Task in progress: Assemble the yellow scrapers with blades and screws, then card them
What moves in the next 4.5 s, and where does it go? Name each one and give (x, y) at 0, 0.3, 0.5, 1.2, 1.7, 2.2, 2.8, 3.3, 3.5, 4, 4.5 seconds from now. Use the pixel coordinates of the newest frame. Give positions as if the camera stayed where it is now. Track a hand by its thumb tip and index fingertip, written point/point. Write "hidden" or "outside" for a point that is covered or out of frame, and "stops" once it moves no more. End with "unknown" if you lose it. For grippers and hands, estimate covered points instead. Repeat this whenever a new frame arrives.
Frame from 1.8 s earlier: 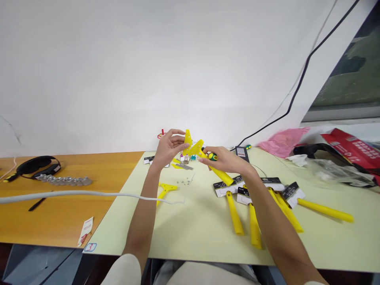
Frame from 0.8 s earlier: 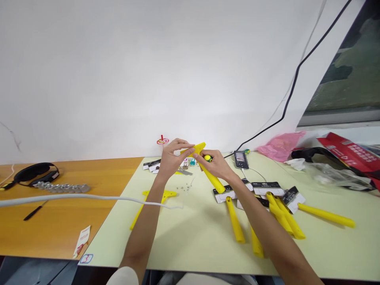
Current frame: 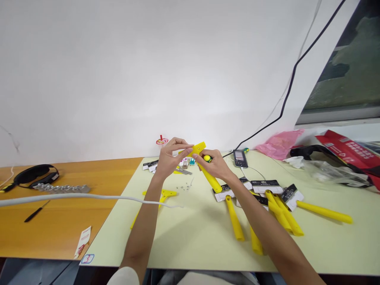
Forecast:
yellow T-shaped scraper body: (204, 168) (207, 165) (211, 164) (212, 164) (212, 162) (208, 168) (204, 174) (201, 177) (201, 176) (200, 170) (201, 170)
yellow plastic clamp plate: (194, 149) (197, 147) (202, 145) (202, 145) (202, 144) (196, 152) (189, 159) (190, 159) (192, 155) (194, 151) (196, 151)
green and yellow screwdriver: (207, 158) (213, 157) (218, 157) (218, 156) (217, 154) (212, 160) (204, 165) (201, 165) (203, 163) (206, 161) (207, 161)
steel scraper blade: (185, 172) (185, 172) (185, 172) (185, 170) (179, 157) (160, 151) (180, 151) (181, 155) (181, 153) (178, 151) (176, 154)
left hand: (193, 149)/(195, 145) (183, 144)/(187, 144) (186, 164)/(187, 165) (182, 171)/(183, 170) (180, 157)/(179, 159) (166, 137)/(166, 135) (192, 149)/(192, 149) (196, 151)/(196, 152) (192, 150)/(193, 152) (190, 150)/(187, 150) (192, 148)/(188, 148)
right hand: (192, 155)/(201, 165) (197, 152)/(206, 163) (200, 151)/(210, 163) (201, 151)/(211, 162) (200, 150)/(210, 162) (196, 157)/(207, 166) (190, 165)/(201, 172) (186, 162)/(196, 174) (186, 159)/(195, 170) (193, 153)/(198, 167) (193, 153)/(197, 166)

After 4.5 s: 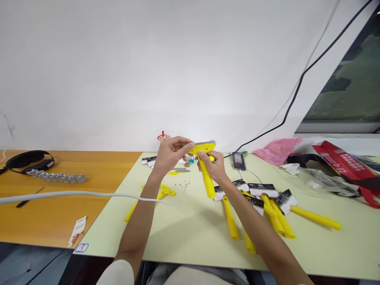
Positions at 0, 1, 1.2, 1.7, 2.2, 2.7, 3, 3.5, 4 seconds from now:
yellow T-shaped scraper body: (205, 168) (205, 168) (206, 168) (206, 167) (211, 163) (211, 164) (211, 165) (211, 165) (206, 166)
green and yellow screwdriver: (211, 159) (212, 158) (213, 158) (213, 158) (220, 155) (218, 154) (218, 155) (217, 155) (210, 154)
left hand: (198, 145)/(194, 145) (189, 136)/(192, 142) (189, 138)/(190, 143) (190, 140)/(190, 145) (180, 183)/(179, 179) (181, 183)/(180, 181) (180, 185)/(181, 182) (181, 183)/(180, 181) (186, 146)/(183, 148)
right hand: (198, 150)/(200, 164) (200, 150)/(201, 163) (201, 149)/(200, 163) (201, 149)/(201, 163) (207, 146)/(206, 159) (205, 147)/(209, 161) (205, 146)/(208, 161) (204, 147)/(205, 160) (198, 146)/(198, 159)

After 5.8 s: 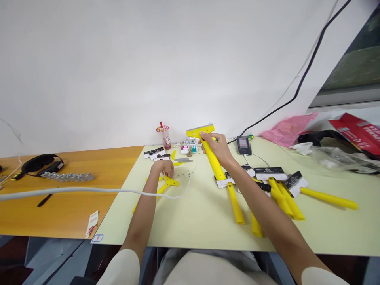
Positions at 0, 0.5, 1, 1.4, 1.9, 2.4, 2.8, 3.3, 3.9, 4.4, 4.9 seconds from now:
yellow T-shaped scraper body: (210, 152) (209, 154) (209, 154) (209, 154) (208, 155) (209, 155) (207, 156) (208, 155) (200, 163) (197, 166) (201, 153)
yellow plastic clamp plate: (200, 131) (198, 134) (199, 133) (198, 134) (197, 135) (197, 135) (197, 135) (197, 135) (190, 145) (188, 148) (197, 136)
green and yellow screwdriver: hidden hidden hidden (211, 141) (210, 142) (211, 142) (210, 142) (210, 142) (200, 150) (197, 153) (206, 144)
left hand: (172, 181)/(171, 176) (174, 183)/(174, 178) (176, 179)/(173, 176) (176, 178)/(171, 175) (180, 177)/(176, 175) (180, 178)/(180, 176) (184, 179)/(185, 176) (186, 177)/(185, 175) (189, 145)/(186, 145) (191, 148)/(186, 147) (200, 143)/(198, 136)
right hand: (199, 130)/(200, 145) (197, 132)/(199, 146) (197, 132)/(199, 146) (197, 133)/(198, 148) (195, 134)/(197, 149) (195, 135)/(197, 149) (195, 135)/(197, 149) (195, 135)/(197, 149) (185, 147)/(190, 159) (182, 151)/(187, 162) (195, 137)/(199, 149)

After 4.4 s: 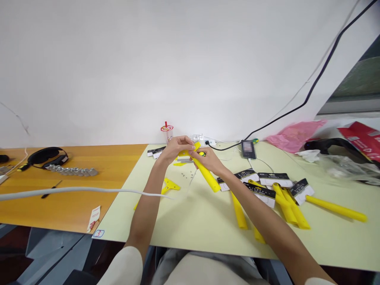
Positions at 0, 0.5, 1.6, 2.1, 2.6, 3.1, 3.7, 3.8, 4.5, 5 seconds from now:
yellow T-shaped scraper body: (202, 167) (207, 154) (196, 149) (176, 137) (169, 137) (168, 137) (175, 138) (175, 138) (194, 152) (196, 154)
yellow plastic clamp plate: (193, 149) (203, 137) (203, 136) (179, 120) (173, 119) (172, 119) (181, 122) (180, 121) (200, 141) (200, 145)
green and yellow screwdriver: (202, 154) (212, 146) (208, 151) (218, 142) (199, 150) (189, 161) (188, 161) (190, 158) (216, 135) (223, 135)
steel scraper blade: hidden (203, 133) hidden (179, 115) (174, 114) (171, 114) (182, 116) (180, 115) hidden hidden
small silver screw: hidden hidden hidden hidden hidden hidden hidden (182, 169) (198, 142) hidden
left hand: (197, 148)/(191, 147) (206, 144)/(204, 137) (209, 143)/(206, 133) (174, 129)/(179, 122) (170, 129)/(170, 120) (172, 134)/(167, 124) (180, 135)/(176, 125) (179, 132)/(175, 122) (199, 145)/(197, 140) (199, 149)/(199, 144)
right hand: (187, 151)/(192, 162) (201, 137)/(204, 150) (199, 151)/(201, 150) (212, 140)/(211, 136) (194, 150)/(196, 146) (188, 164)/(188, 161) (187, 164)/(187, 162) (189, 161)/(189, 158) (215, 134)/(217, 131) (219, 132)/(224, 129)

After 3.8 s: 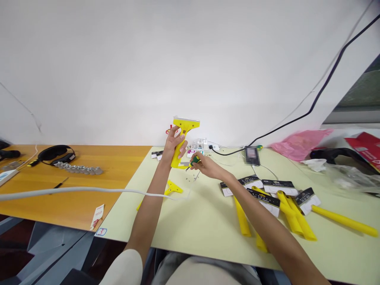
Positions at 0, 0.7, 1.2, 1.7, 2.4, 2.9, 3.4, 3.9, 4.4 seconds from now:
yellow T-shaped scraper body: (180, 140) (198, 155) (200, 158) (200, 157) (201, 157) (201, 157) (201, 159) (212, 168) (215, 169)
yellow plastic clamp plate: (186, 124) (204, 144) (204, 149) (206, 148) (207, 148) (207, 147) (208, 149) (222, 160) (226, 160)
green and yellow screwdriver: (194, 161) (221, 139) (227, 139) (245, 149) (246, 159) (243, 159) (245, 152) (245, 139) (239, 140)
small silver screw: (186, 172) (203, 146) hidden hidden hidden (241, 178) (237, 169) (228, 156) (222, 155)
left hand: (185, 135)/(181, 126) (203, 148)/(202, 144) (203, 153)/(203, 147) (204, 152)/(202, 147) (205, 151)/(204, 146) (205, 151)/(202, 147) (206, 153)/(203, 148) (216, 163)/(215, 159) (221, 164)/(219, 159)
right hand: (193, 163)/(193, 161) (220, 138)/(221, 135) (224, 137)/(228, 134) (243, 150)/(243, 146) (243, 161)/(242, 155) (240, 161)/(241, 156) (242, 152)/(244, 148) (241, 138)/(246, 133) (234, 139)/(239, 133)

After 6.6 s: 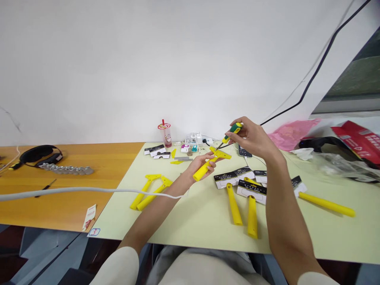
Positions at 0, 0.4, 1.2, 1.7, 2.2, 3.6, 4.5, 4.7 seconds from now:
yellow T-shaped scraper body: (209, 164) (209, 164) (209, 164) (209, 162) (207, 160) (202, 154) (197, 158) (192, 155)
yellow plastic clamp plate: (220, 154) (221, 154) (221, 153) (218, 147) (217, 143) (210, 136) (212, 134) (207, 131)
green and yellow screwdriver: (231, 133) (231, 133) (230, 132) (226, 127) (228, 125) (229, 124) (253, 125) (249, 128)
left hand: (215, 158)/(213, 152) (216, 158)/(215, 152) (216, 158)/(214, 151) (217, 153)/(211, 147) (217, 151)/(210, 144) (212, 145)/(204, 140) (212, 149)/(202, 138) (206, 147)/(197, 136)
right hand: (224, 134)/(230, 127) (225, 133)/(230, 127) (224, 133)/(229, 125) (224, 131)/(223, 111) (225, 129)/(230, 103) (229, 128)/(234, 104) (244, 131)/(264, 93) (239, 131)/(261, 110)

